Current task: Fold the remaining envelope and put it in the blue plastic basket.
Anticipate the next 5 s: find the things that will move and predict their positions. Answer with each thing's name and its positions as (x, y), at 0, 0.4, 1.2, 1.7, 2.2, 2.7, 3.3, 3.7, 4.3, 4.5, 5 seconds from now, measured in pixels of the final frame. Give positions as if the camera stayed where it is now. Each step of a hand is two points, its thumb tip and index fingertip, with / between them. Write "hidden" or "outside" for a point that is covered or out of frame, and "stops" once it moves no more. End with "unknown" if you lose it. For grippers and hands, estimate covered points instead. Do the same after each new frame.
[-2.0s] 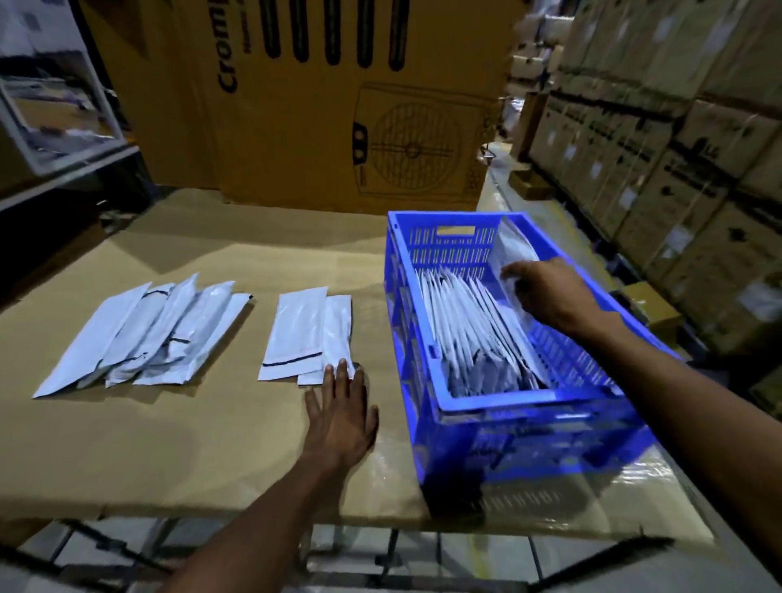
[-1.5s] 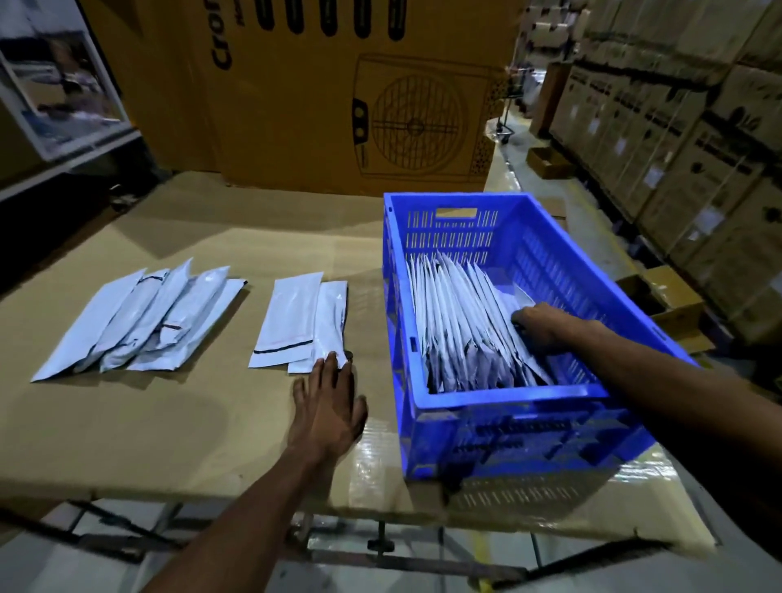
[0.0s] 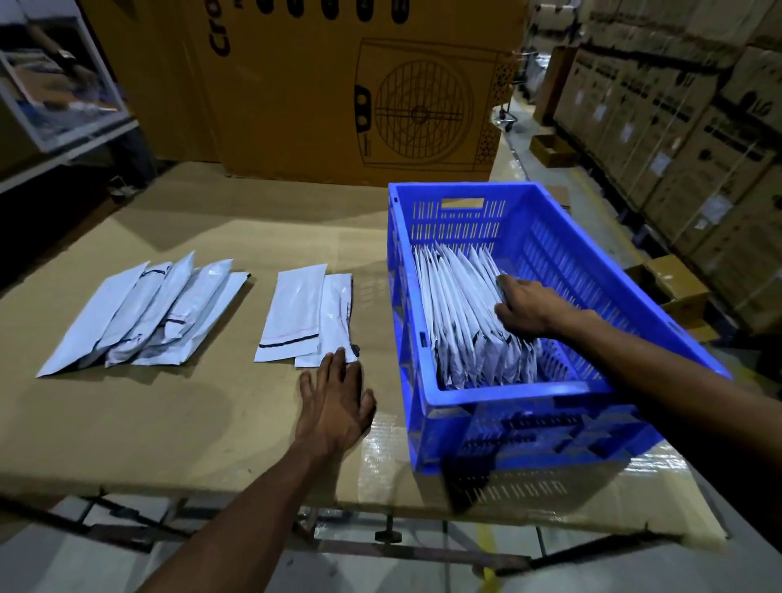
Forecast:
white envelope with black stripe: (293, 313) (293, 313) (293, 313) (287, 319) (276, 380) (279, 404) (270, 409) (275, 410) (267, 407) (276, 407) (278, 407)
left hand: (368, 391)/(356, 371) (358, 396)/(351, 371) (224, 397)/(219, 378) (231, 394)/(218, 357) (195, 428)/(228, 391) (162, 414)/(191, 388) (247, 410)/(261, 378) (218, 416)/(227, 376) (211, 417)/(217, 378) (206, 421)/(215, 382) (240, 416)/(250, 380)
right hand: (500, 305)/(509, 298) (457, 262)/(463, 251) (285, 314)/(282, 309) (291, 353)/(283, 350) (293, 373)/(265, 357) (264, 435)/(262, 411) (264, 414)/(270, 383) (263, 416)/(278, 376) (254, 418)/(262, 380) (282, 420)/(295, 377) (266, 420)/(282, 378)

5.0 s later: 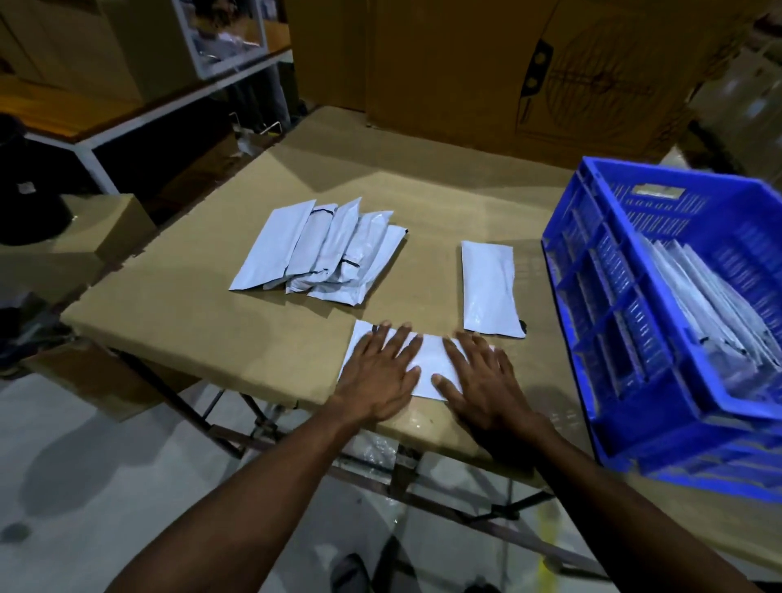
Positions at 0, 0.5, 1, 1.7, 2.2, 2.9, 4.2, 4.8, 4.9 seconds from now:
white envelope with black stripe: (424, 364) (425, 360) (432, 351) (547, 241) (749, 208) (767, 310) hidden hidden hidden
white plastic envelope: (491, 289) (491, 289) (491, 289) (491, 289) (491, 289) (491, 289) (461, 317) (424, 344) (424, 346)
left hand: (416, 366)/(417, 333) (415, 363)/(406, 329) (393, 362)/(404, 329) (450, 363)/(430, 311) (541, 366)/(525, 322) (550, 379)/(523, 351) (449, 363)/(434, 326) (392, 364)/(408, 334) (398, 356)/(401, 330)
right hand: (440, 376)/(449, 339) (442, 387)/(440, 387) (440, 401)/(422, 400) (565, 256)/(550, 244) (761, 221)/(744, 200) (768, 327)/(744, 308) (494, 246)/(487, 220) (451, 344)/(456, 317) (453, 345)/(457, 322)

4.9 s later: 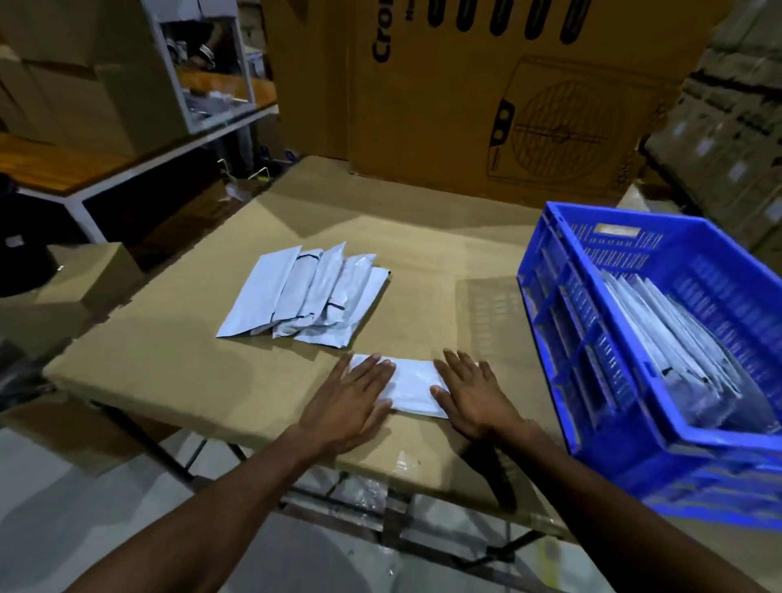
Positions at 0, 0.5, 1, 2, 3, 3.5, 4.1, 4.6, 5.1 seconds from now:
white plastic envelope: (409, 385) (413, 387) (416, 389) (422, 389) (418, 388) (419, 388) (415, 380) (415, 378) (550, 282)
left hand: (384, 396)/(387, 370) (423, 390)/(421, 371) (422, 400)/(421, 371) (400, 396)/(399, 358) (403, 393)/(396, 357) (403, 393)/(396, 355) (390, 409)/(393, 375) (394, 398)/(396, 359) (458, 397)/(441, 356)
right hand: (437, 384)/(440, 359) (436, 384)/(436, 363) (437, 388)/(435, 369) (457, 395)/(465, 365) (445, 391)/(451, 361) (435, 407)/(456, 364) (439, 395)/(438, 390) (444, 413)/(429, 408) (568, 289)/(549, 267)

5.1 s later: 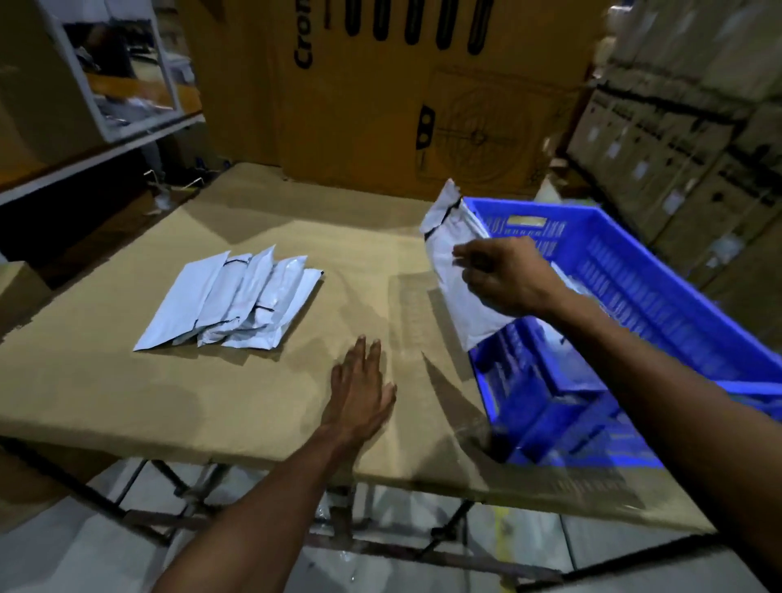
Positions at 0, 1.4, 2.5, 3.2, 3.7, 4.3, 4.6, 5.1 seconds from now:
white plastic envelope: (464, 267) (602, 337) hidden hidden hidden hidden hidden hidden
white plastic envelope: (290, 309) (290, 309) (290, 309) (290, 309) (328, 319) (340, 338) (343, 340) (360, 373)
glossy white envelope with black stripe: (275, 293) (275, 293) (275, 293) (275, 293) (308, 305) (325, 311) (333, 307) (333, 307)
left hand: (392, 383)/(375, 346) (454, 378)/(437, 355) (390, 383)/(378, 365) (291, 367)/(271, 334) (289, 373)/(301, 347) (302, 389)/(318, 360) (303, 398)/(326, 363) (316, 388)/(318, 370)
right hand: (474, 270)/(458, 251) (601, 347)/(595, 314) (468, 250)/(471, 234) (356, 366)/(359, 350) (358, 368)/(367, 341) (322, 353)/(325, 327) (334, 368)/(334, 324) (364, 404)/(355, 385)

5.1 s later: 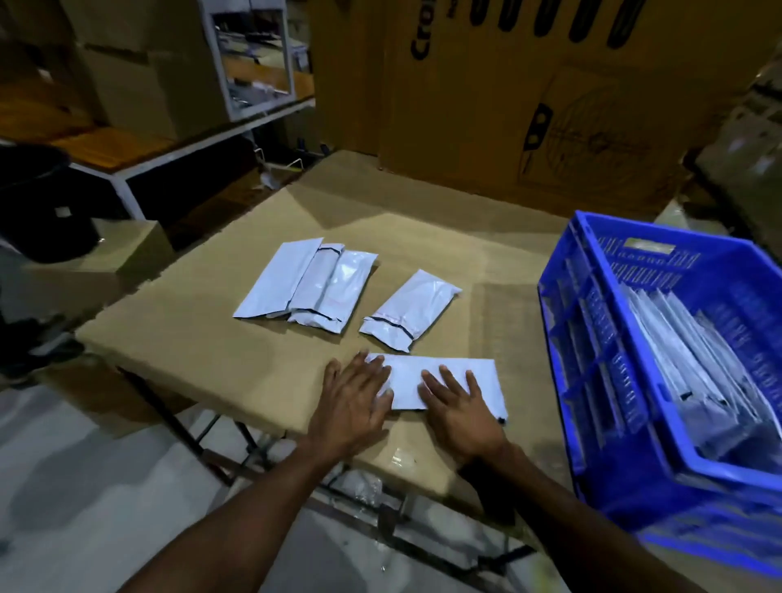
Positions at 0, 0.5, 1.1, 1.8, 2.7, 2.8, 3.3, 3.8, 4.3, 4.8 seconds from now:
white plastic envelope: (430, 384) (412, 398) (417, 401) (412, 401) (415, 400) (412, 401) (413, 400) (417, 394) (429, 386) (565, 315)
left hand: (386, 390)/(389, 372) (403, 407)/(399, 389) (406, 410)/(399, 368) (371, 401)/(361, 361) (386, 401)/(384, 375) (376, 401)/(372, 373) (380, 403)/(374, 363) (382, 422)/(391, 373) (378, 403)/(401, 370) (458, 410)/(447, 361)
right hand: (429, 417)/(422, 393) (422, 403)/(420, 383) (433, 409)/(445, 373) (396, 402)/(396, 372) (441, 414)/(446, 377) (449, 412)/(457, 376) (442, 410)/(450, 370) (444, 415)/(442, 413) (442, 423)/(433, 422) (588, 323)/(557, 298)

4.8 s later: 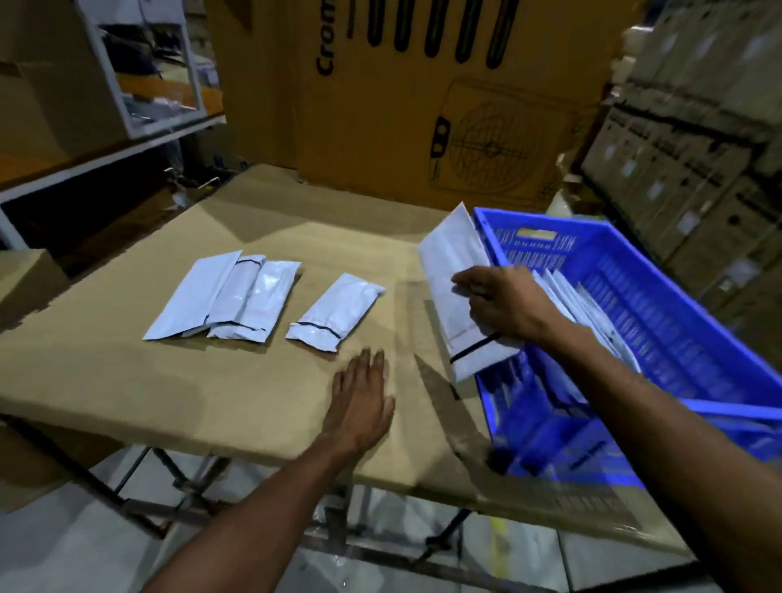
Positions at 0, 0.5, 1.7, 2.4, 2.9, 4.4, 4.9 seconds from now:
white plastic envelope: (467, 293) (611, 260) (624, 345) (624, 345) (624, 345) hidden hidden
glossy white envelope with black stripe: (335, 312) (335, 312) (335, 312) (338, 307) (355, 322) (354, 368) (348, 369)
left hand: (389, 396)/(376, 354) (445, 388)/(434, 361) (454, 394)/(441, 378) (363, 372)/(350, 337) (343, 358)/(340, 335) (348, 362)/(345, 342) (326, 368)/(316, 339)
right hand: (484, 298)/(458, 279) (621, 264)/(601, 244) (595, 300)/(595, 295) (381, 307)/(385, 294) (362, 327)/(363, 318) (359, 362)/(361, 339) (358, 363)/(362, 344)

